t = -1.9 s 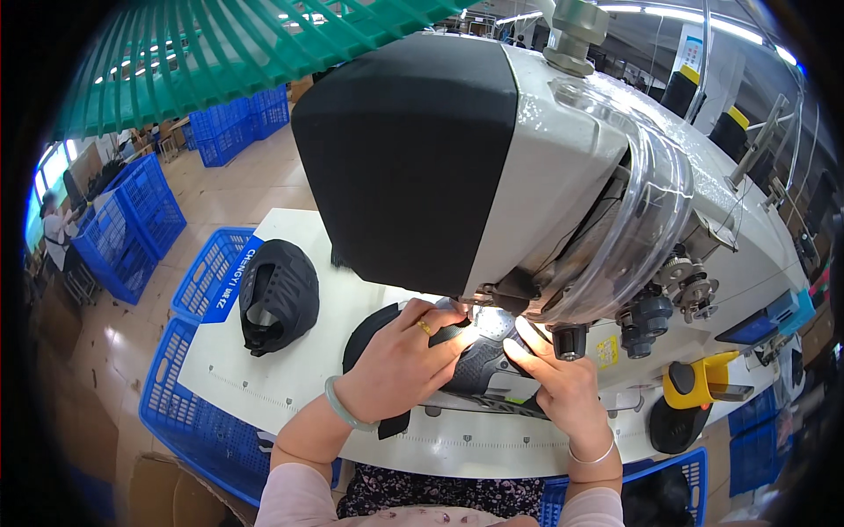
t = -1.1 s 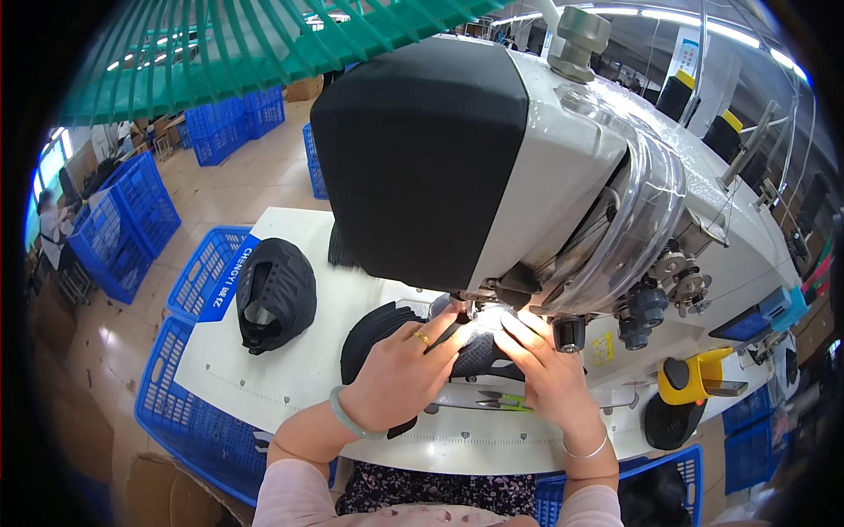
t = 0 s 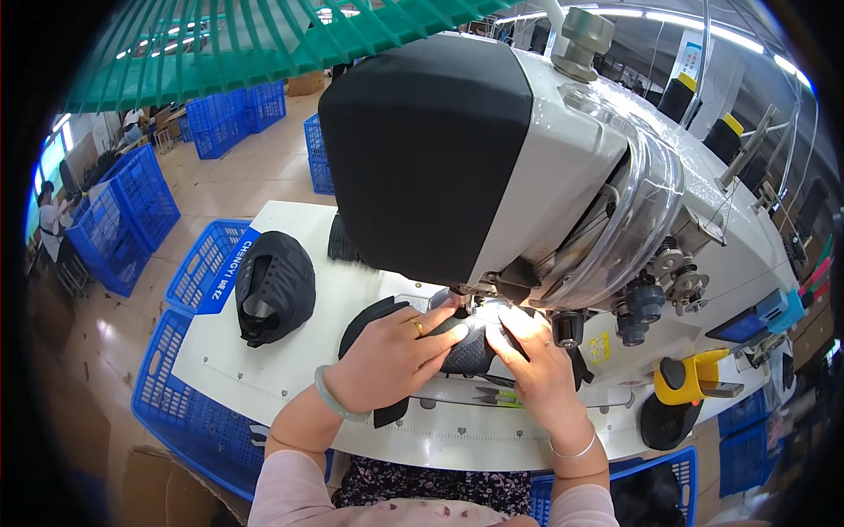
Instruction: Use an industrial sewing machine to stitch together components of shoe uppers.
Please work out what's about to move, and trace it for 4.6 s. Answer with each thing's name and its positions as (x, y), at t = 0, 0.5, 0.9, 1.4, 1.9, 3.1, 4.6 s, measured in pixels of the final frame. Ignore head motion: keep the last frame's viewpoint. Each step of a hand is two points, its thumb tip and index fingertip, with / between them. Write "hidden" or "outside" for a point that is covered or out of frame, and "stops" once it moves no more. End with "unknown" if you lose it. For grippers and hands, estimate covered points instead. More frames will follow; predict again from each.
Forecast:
black mesh shoe upper: (473, 349) (474, 348) (475, 343) (477, 345) (475, 345) (479, 341) (486, 334)
black curved trim strip: (392, 408) (392, 407) (395, 402) (397, 391) (404, 396) (408, 400) (442, 376)
left hand: (441, 357)/(458, 334) (440, 356)/(462, 329) (440, 348)/(461, 323) (432, 334)/(452, 314) (435, 350)/(458, 330) (431, 353)/(461, 326) (415, 357)/(461, 333)
right hand: (514, 363)/(490, 330) (512, 361)/(490, 333) (512, 356)/(490, 320) (520, 356)/(487, 330) (517, 353)/(487, 328) (517, 354)/(491, 332) (524, 317)/(503, 312)

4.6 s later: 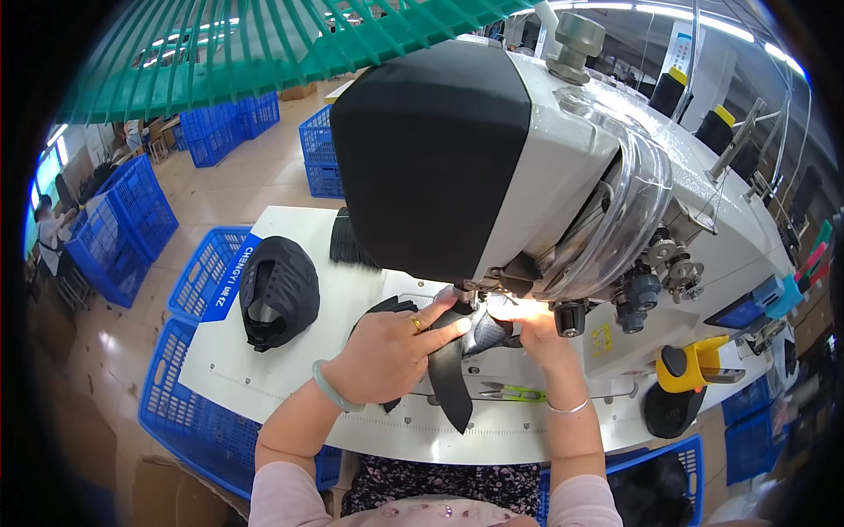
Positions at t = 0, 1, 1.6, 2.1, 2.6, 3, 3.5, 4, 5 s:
black mesh shoe upper: (488, 329) (497, 325) (489, 339) (492, 321) (493, 316) stops
black curved trim strip: (447, 372) (476, 371) (477, 310) (484, 367) (489, 360) (490, 360) (495, 357) (493, 353) (481, 344)
left hand: (420, 355)/(463, 328) (436, 366)/(466, 330) (447, 328)/(457, 313) (446, 350)/(462, 333) (448, 349)/(471, 328) (442, 348)/(466, 329) (447, 346)/(470, 322) (452, 345)/(466, 328) (451, 336)/(464, 315)
right hand: (524, 311)/(503, 307) (519, 311)/(500, 297) (501, 355)/(482, 336) (489, 373)/(481, 351) (488, 363)/(487, 345) (491, 357)/(487, 341) (495, 350)/(486, 336) (495, 359)/(484, 338) (502, 351)/(485, 335)

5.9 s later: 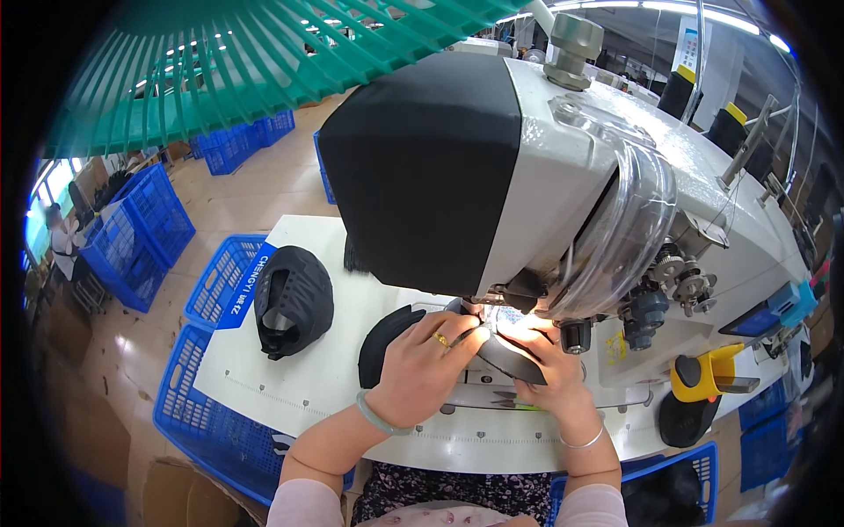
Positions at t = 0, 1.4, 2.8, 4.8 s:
right hand: (514, 368)/(497, 346) (504, 374)/(493, 341) (508, 370)/(498, 350) (493, 372)/(490, 345)

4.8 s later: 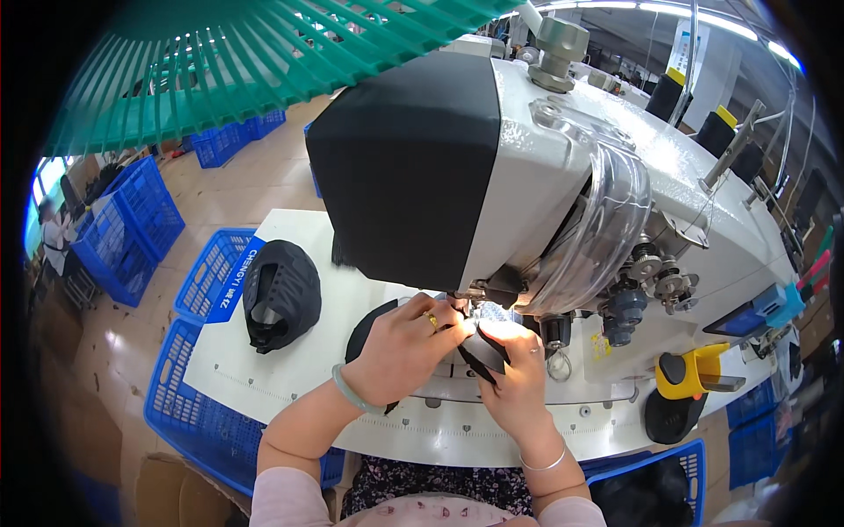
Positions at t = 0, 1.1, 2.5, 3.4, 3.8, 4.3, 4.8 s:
black mesh shoe upper: (498, 319) (499, 317) (498, 322) (500, 319) (503, 321) (502, 321) (492, 338)
black curved trim strip: (481, 352) (481, 350) (475, 335) (476, 342) (468, 337) (472, 340) (469, 329)
right hand: (479, 366)/(475, 340) (465, 367)/(474, 348) (469, 364)/(463, 341) (487, 363)/(479, 360) (490, 367)/(468, 356) (485, 366)/(473, 356) (499, 355)/(502, 330)

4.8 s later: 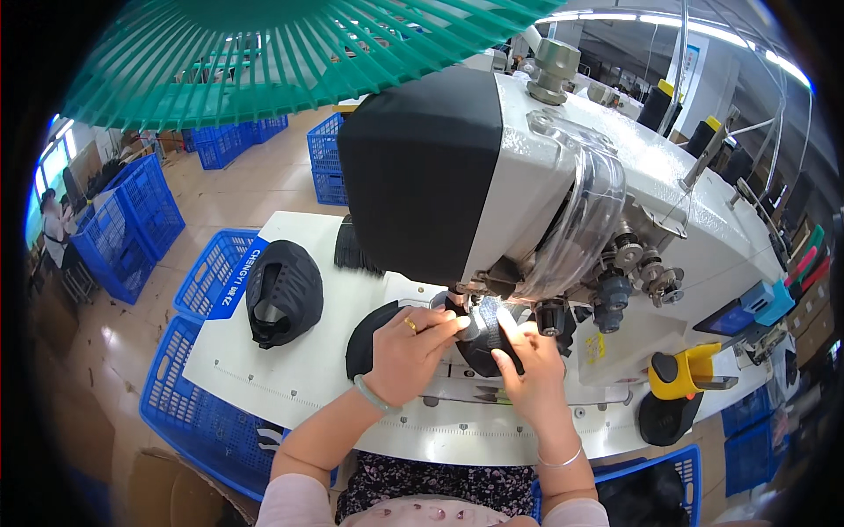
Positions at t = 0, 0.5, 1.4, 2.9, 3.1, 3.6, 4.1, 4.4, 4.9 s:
black mesh shoe upper: (491, 337) (495, 350) (492, 354) (493, 352) (490, 351) (490, 351) (487, 350) (493, 351) (498, 348)
left hand: (445, 345)/(463, 325) (446, 346)/(463, 327) (450, 347)/(462, 330) (441, 334)/(456, 324) (443, 327)/(453, 315) (442, 330)/(456, 321) (442, 323)/(458, 312) (446, 325)/(461, 316) (455, 319)/(460, 311)
right hand: (497, 355)/(499, 330) (490, 354)/(495, 317) (486, 353)/(495, 328) (487, 348)/(493, 314) (485, 350)/(490, 319) (483, 349)/(490, 326) (486, 336)/(493, 306) (496, 333)/(498, 318) (489, 322)/(491, 308)

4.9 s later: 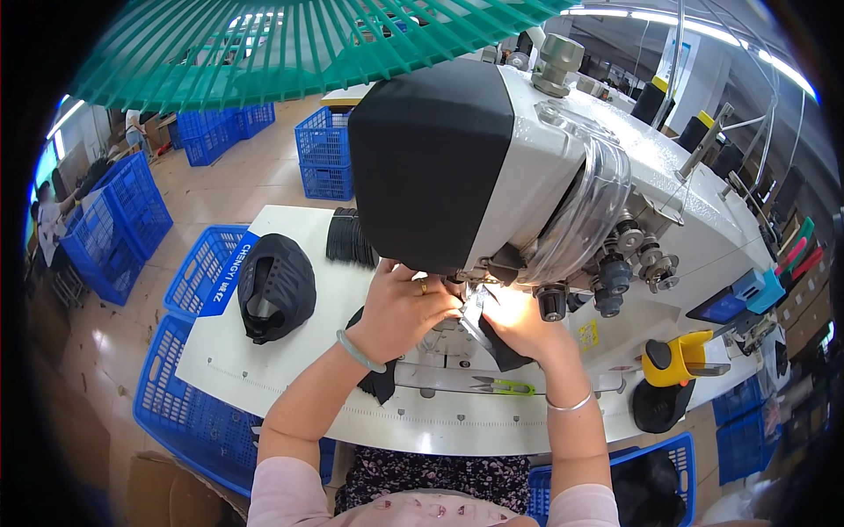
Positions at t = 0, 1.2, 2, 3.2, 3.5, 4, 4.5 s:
black mesh shoe upper: (493, 337) (482, 307) hidden (446, 410) (445, 416) (442, 418) (439, 420)
left hand: (450, 308)/(456, 300) (452, 338)/(467, 309) (361, 198)/(363, 185) (461, 369)/(457, 376) (442, 358)/(452, 374) (448, 373)/(459, 382) (450, 376)/(468, 374)
right hand: (482, 312)/(484, 298) (500, 318)/(482, 287) (515, 300)/(514, 291) (490, 344)/(481, 380) (492, 348)/(490, 387) (479, 364)/(495, 390) (476, 366)/(490, 386)

